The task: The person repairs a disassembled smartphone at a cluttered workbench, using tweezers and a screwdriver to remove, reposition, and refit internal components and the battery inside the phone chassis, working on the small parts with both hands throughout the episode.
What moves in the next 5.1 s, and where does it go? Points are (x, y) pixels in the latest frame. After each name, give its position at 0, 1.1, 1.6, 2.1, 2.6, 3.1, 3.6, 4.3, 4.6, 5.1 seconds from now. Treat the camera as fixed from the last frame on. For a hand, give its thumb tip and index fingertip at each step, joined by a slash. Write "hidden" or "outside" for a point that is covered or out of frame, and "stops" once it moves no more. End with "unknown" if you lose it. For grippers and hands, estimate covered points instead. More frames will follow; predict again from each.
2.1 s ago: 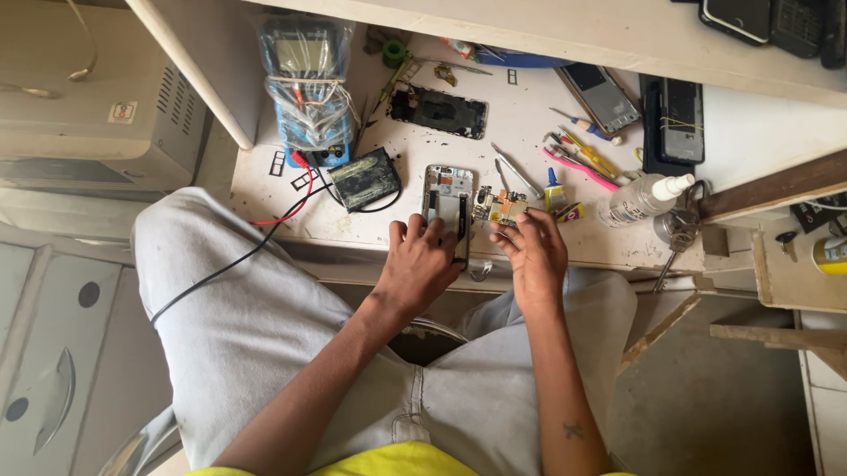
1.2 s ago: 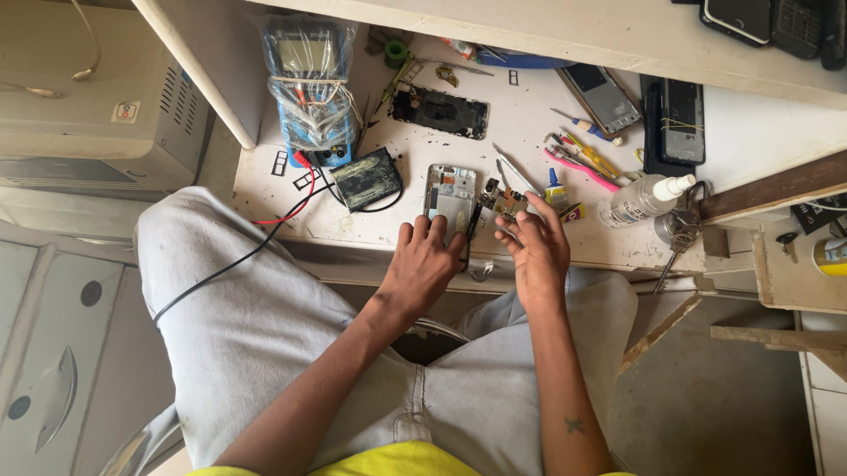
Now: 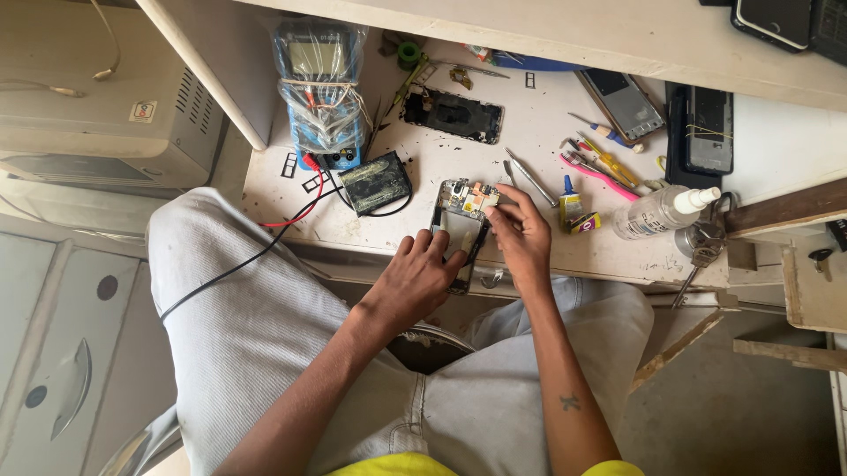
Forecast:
left hand: (438, 289)/(455, 257) (431, 310)/(463, 263) (432, 297)/(464, 265) (435, 293)/(466, 267) (469, 291)/(464, 253) (451, 237)/(436, 193) (446, 239)/(436, 195) (447, 240)/(439, 195) (447, 241)/(444, 199) (440, 248)/(447, 214)
right hand: (487, 210)/(495, 185) (472, 217)/(488, 183) (472, 214)/(486, 181) (468, 213)/(483, 179) (464, 216)/(477, 180) (464, 217)/(475, 180) stops

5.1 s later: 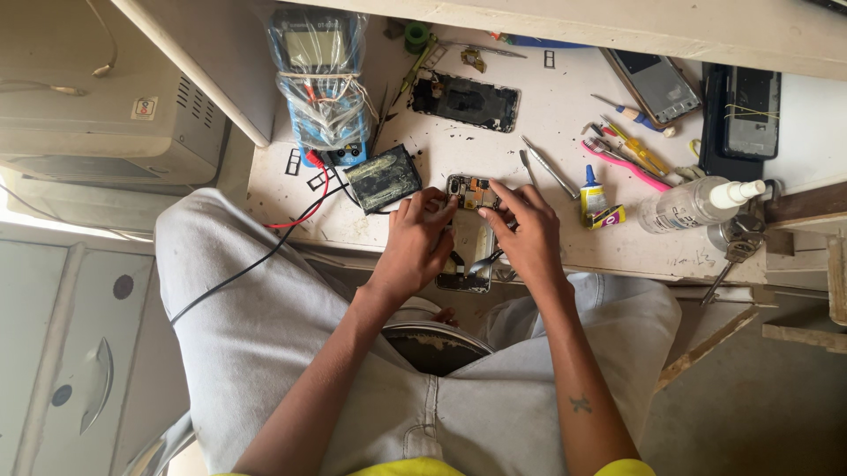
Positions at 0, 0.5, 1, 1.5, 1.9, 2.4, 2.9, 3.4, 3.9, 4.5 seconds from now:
left hand: (450, 236)/(457, 200) (451, 229)/(453, 198) (455, 238)/(458, 206) (454, 242)/(457, 202) (454, 243)/(456, 195) (457, 243)/(459, 197) (463, 226)/(451, 171) (456, 273)/(443, 210) (462, 283)/(458, 225) (457, 269)/(453, 219)
right hand: (476, 205)/(485, 170) (480, 210)/(485, 170) (479, 203)/(486, 167) (474, 196)/(488, 162) (474, 193)/(490, 165) (474, 199)/(491, 169) (544, 202)/(553, 181) (473, 262)/(483, 234) (471, 251)/(481, 208) (466, 236)/(463, 180)

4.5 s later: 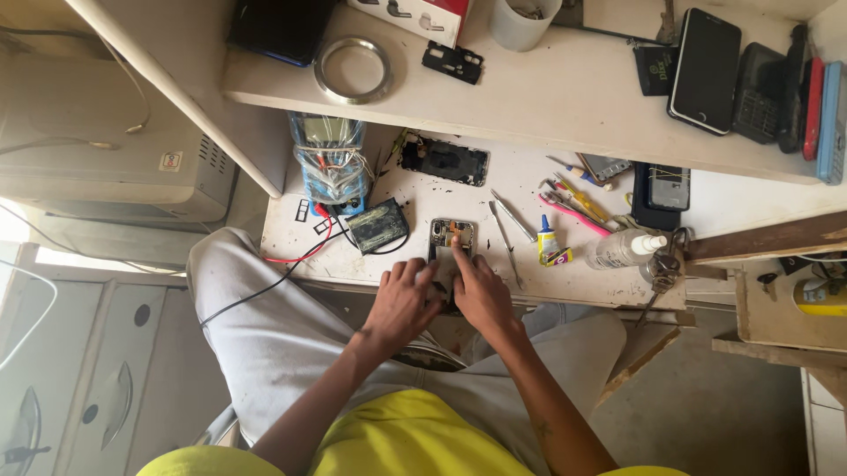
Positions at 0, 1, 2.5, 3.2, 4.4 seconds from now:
left hand: (444, 298)/(440, 255) (449, 270)/(456, 229) (446, 274)/(453, 235) (438, 276)/(445, 238) (436, 277)/(442, 239)

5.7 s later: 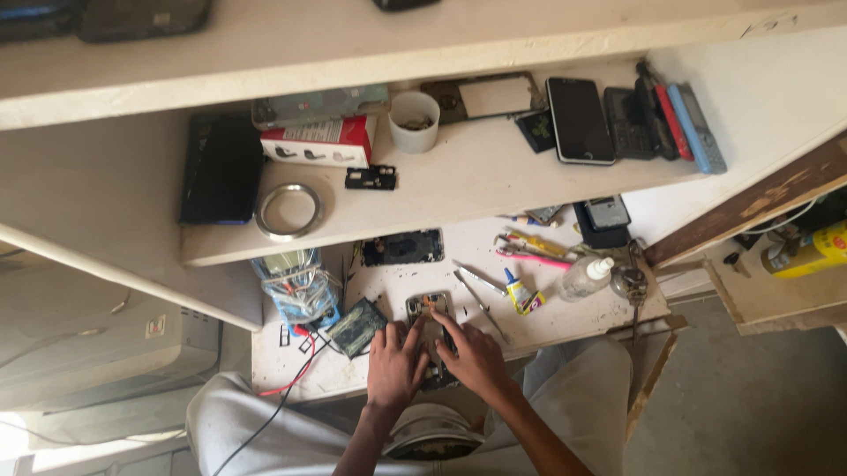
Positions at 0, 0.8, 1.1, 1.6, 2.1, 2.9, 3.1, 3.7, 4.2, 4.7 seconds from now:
left hand: (428, 349)/(422, 313) (427, 351)/(421, 315) (428, 353)/(424, 317) (436, 368)/(427, 327) (438, 368)/(430, 323) (432, 360)/(421, 322) (434, 360)/(422, 322) (433, 344)/(423, 322) (426, 326)/(417, 294) (427, 331)/(416, 303)
right hand: (433, 338)/(430, 301) (433, 343)/(431, 306) (434, 344)/(431, 308) (438, 351)/(433, 318) (443, 354)/(436, 321) (440, 343)/(435, 314) (438, 345)/(435, 315) (444, 340)/(446, 315) (440, 321)/(443, 304) (441, 323)/(445, 301)

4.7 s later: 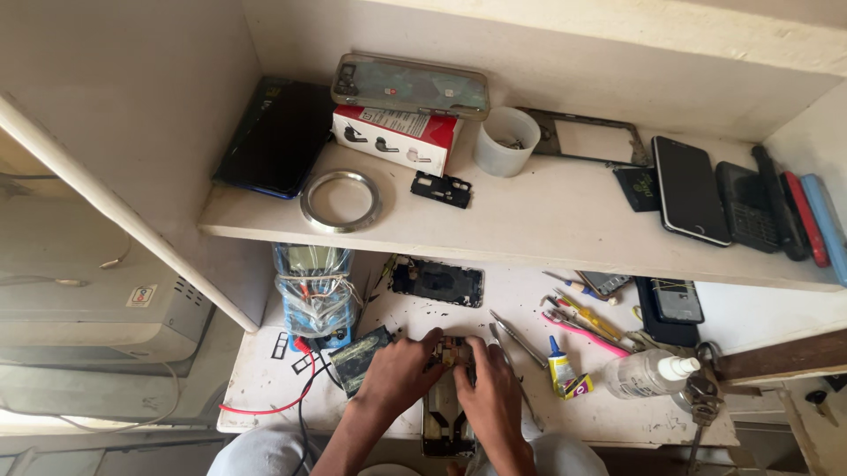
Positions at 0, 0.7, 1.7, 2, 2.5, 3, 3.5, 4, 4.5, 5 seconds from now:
right hand: (460, 364)/(469, 340) (460, 367)/(467, 343) (455, 373)/(462, 350) (455, 373)/(464, 348) (453, 374)/(463, 349) (457, 376)/(465, 349) (469, 374)/(466, 345) (477, 373)/(478, 360) (475, 369)/(475, 357) (502, 355)/(502, 345)

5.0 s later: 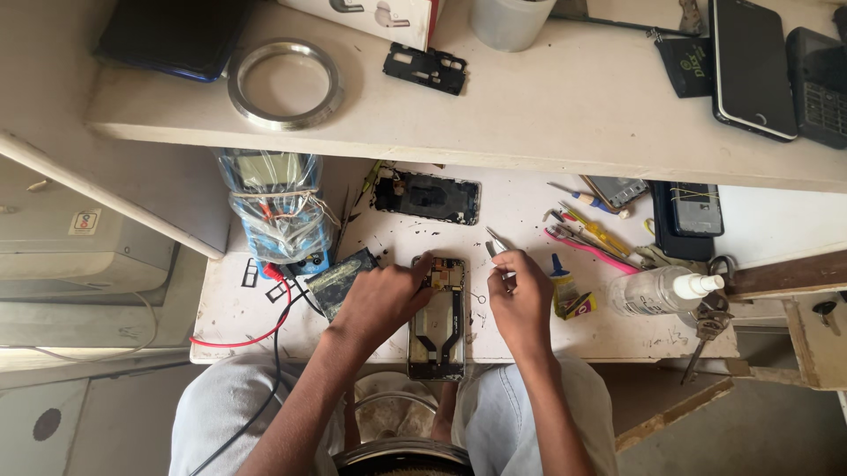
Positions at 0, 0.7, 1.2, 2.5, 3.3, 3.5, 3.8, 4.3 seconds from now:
right hand: (496, 271)/(497, 262) (512, 267)/(516, 265) (469, 294)/(467, 280) (475, 321)/(457, 293) stops

